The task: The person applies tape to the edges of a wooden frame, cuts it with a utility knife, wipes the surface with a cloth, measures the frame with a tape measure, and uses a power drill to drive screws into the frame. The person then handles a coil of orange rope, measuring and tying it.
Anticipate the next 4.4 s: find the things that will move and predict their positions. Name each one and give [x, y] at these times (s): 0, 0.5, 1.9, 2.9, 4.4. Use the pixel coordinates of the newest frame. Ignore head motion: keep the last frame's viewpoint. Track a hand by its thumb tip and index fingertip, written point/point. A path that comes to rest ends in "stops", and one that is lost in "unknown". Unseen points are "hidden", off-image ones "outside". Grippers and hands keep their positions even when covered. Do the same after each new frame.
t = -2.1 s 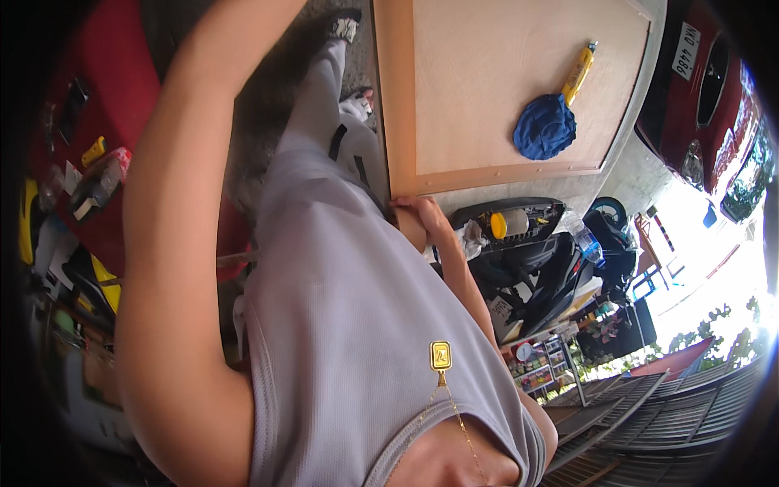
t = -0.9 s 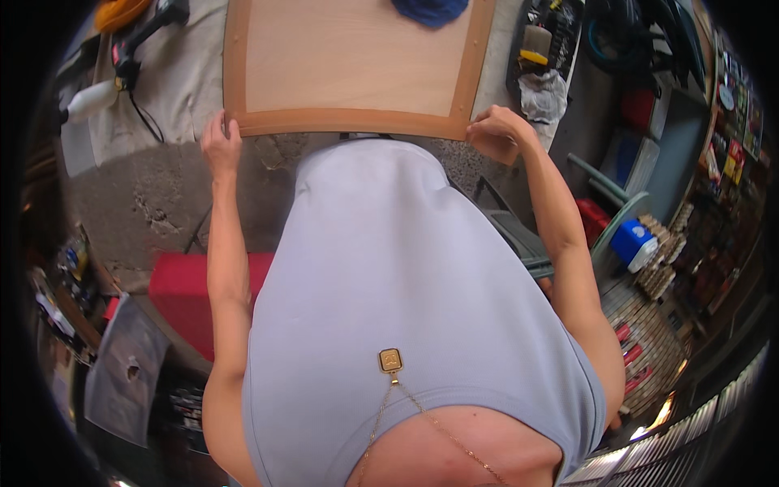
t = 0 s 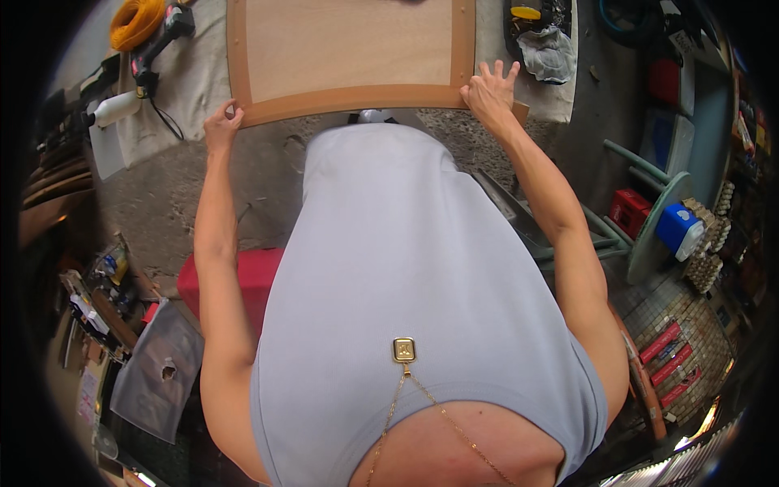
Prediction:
yellow utility knife: hidden hidden hidden outside [472, 119]
left hand: [239, 108]/[233, 100] [246, 127]/[244, 121] [264, 134]/[267, 116] [363, 104]/[357, 90] [473, 101]/[478, 102]
right hand: [468, 89]/[482, 88] [457, 113]/[465, 106] [339, 114]/[357, 110] outside [458, 136]/[476, 123]

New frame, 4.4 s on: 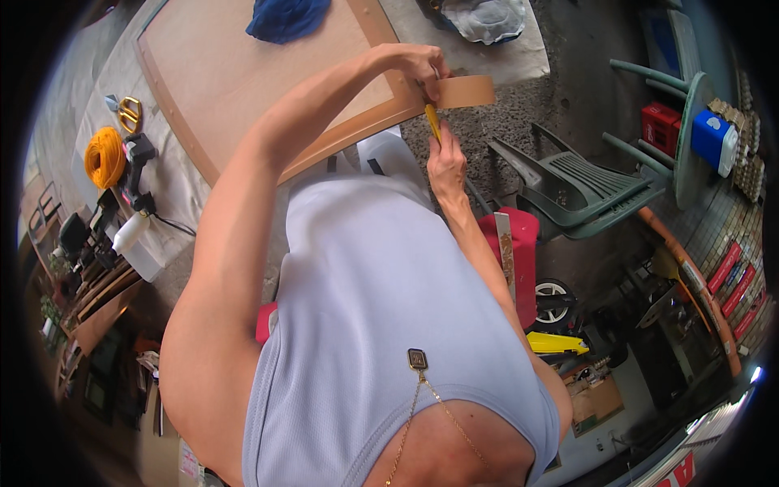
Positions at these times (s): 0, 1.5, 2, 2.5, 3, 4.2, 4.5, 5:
brown tape roll: [472, 91] [322, 25] [297, 45] stops
yellow utility knife: [432, 121] [430, 118] [422, 116] [432, 138] [260, 208] [242, 221] [276, 233] [216, 107]
left hand: [430, 97]/[437, 94] [326, 53]/[318, 35] [392, 105]/[390, 99] [389, 113]/[386, 101] [257, 173]/[260, 166] [256, 168]/[259, 165] [270, 177]/[269, 170] [253, 197]/[247, 190]
right hand: [432, 139]/[443, 118] [425, 120]/[431, 103] [419, 120]/[425, 102] [429, 138]/[436, 123] [277, 206]/[274, 195] [256, 216]/[257, 201] [288, 242]/[289, 218] [253, 85]/[242, 70]

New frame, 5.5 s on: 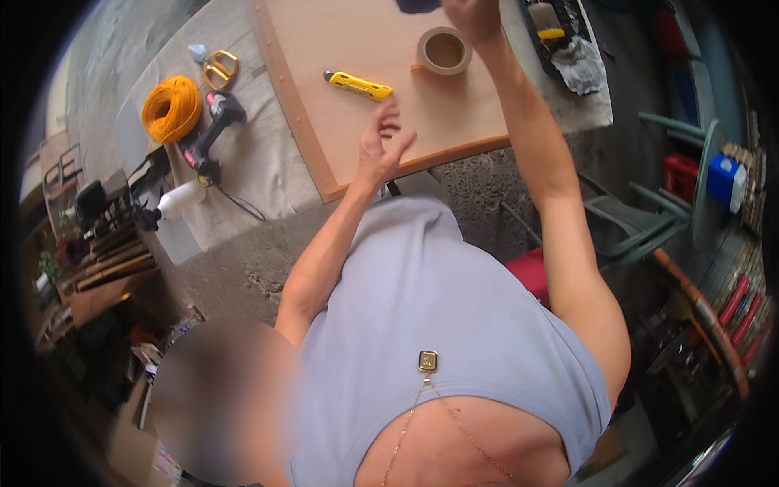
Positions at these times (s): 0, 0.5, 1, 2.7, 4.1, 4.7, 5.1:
blue cloth: [420, 5] [423, 190] [420, 178] [380, 169] [470, 137] [423, 157] [338, 194]
left hand: [410, 133]/[395, 105] [431, 175]/[434, 158] [419, 167]/[422, 119] [428, 154]/[425, 118] [335, 153]/[339, 130] [341, 163]/[343, 132] [348, 149]/[344, 125]
right hand: outside [426, 188]/[438, 171] [422, 170]/[431, 164] [367, 176]/[372, 178] [494, 130]/[499, 137] [415, 162]/[419, 167] [328, 199]/[337, 196]

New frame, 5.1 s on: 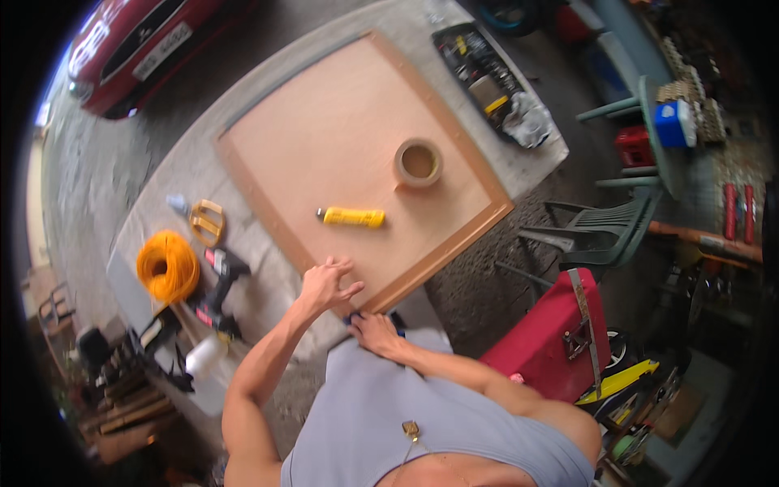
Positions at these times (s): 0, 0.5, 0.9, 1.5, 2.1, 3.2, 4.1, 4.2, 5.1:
wooden frame with plywood backing: [363, 164] [363, 164] [363, 164] [311, 145] [346, 180] [364, 186] stops
brown tape roll: [417, 164] [417, 164] [417, 164] [417, 164] [417, 164] [417, 164] [363, 277] [355, 302] [258, 233]
blue cloth: [354, 318] [411, 309] [414, 318] [437, 274] [495, 142] [344, 226] [379, 195] stops
left hand: [356, 279]/[344, 258] [277, 94]/[263, 92] [286, 90]/[273, 92] [171, 124]/[168, 125] [249, 282]/[252, 296] [253, 256]/[225, 248] [362, 288]/[349, 273] [349, 301]/[339, 300] [230, 174]/[221, 167]
right hand: [351, 328]/[357, 322] [418, 283]/[429, 282] [419, 288]/[429, 295] [426, 239]/[437, 230] [469, 130]/[460, 118] [328, 204]/[322, 187] [389, 247]/[352, 253] [370, 317]/[352, 299] [247, 247]/[259, 245]

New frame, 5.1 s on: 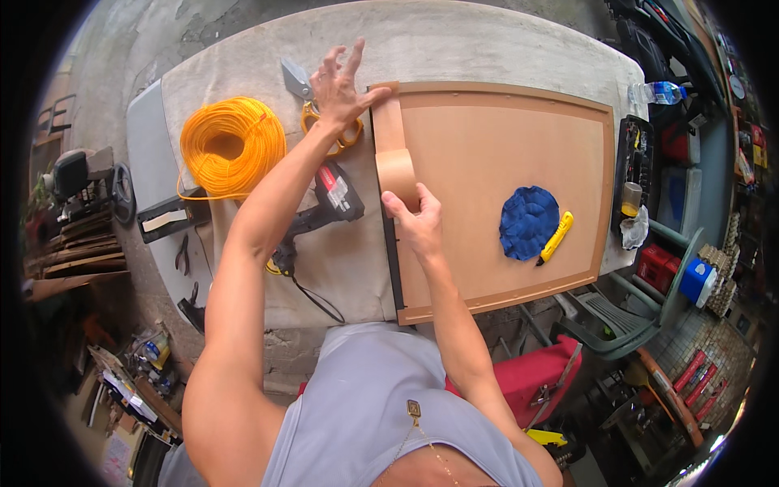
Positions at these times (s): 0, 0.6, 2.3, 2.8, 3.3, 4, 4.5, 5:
brown tape roll: [398, 180] [398, 186] [416, 346] [411, 344] [410, 332] [424, 340] stops
left hand: [385, 87]/[377, 70] [385, 93]/[383, 86] unknown
right hand: [384, 193]/[392, 194] [386, 202]/[394, 207] [411, 355]/[411, 344] [400, 342]/[402, 336] [398, 326]/[400, 325] [456, 279]/[451, 273] [372, 87]/[368, 84] [465, 93]/[447, 78]

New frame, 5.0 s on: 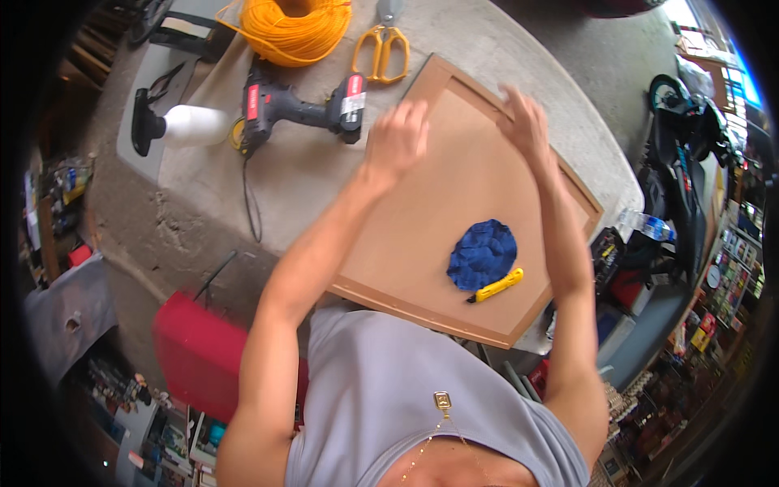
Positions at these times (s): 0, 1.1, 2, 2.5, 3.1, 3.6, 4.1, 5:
brown tape roll: [328, 306] [328, 306] [305, 307] [305, 304] [306, 301] [305, 303] [303, 306] [258, 215]
yellow utility knife: [497, 286] [485, 290] [356, 278] [337, 298] [345, 299] [347, 295] [351, 296] [462, 75]
left hand: [426, 129]/[421, 106] [350, 185]/[349, 166] [346, 278]/[310, 274] [324, 278]/[314, 262] [326, 279]/[317, 262] [325, 280]/[316, 263] [322, 284]/[312, 266] [284, 215]/[272, 190]
right hand: [505, 117]/[501, 95] [499, 287]/[495, 275] [373, 280]/[374, 271] [367, 298]/[342, 282] [375, 303]/[351, 286] [377, 299]/[355, 280] [383, 302]/[361, 283] [464, 81]/[462, 69]

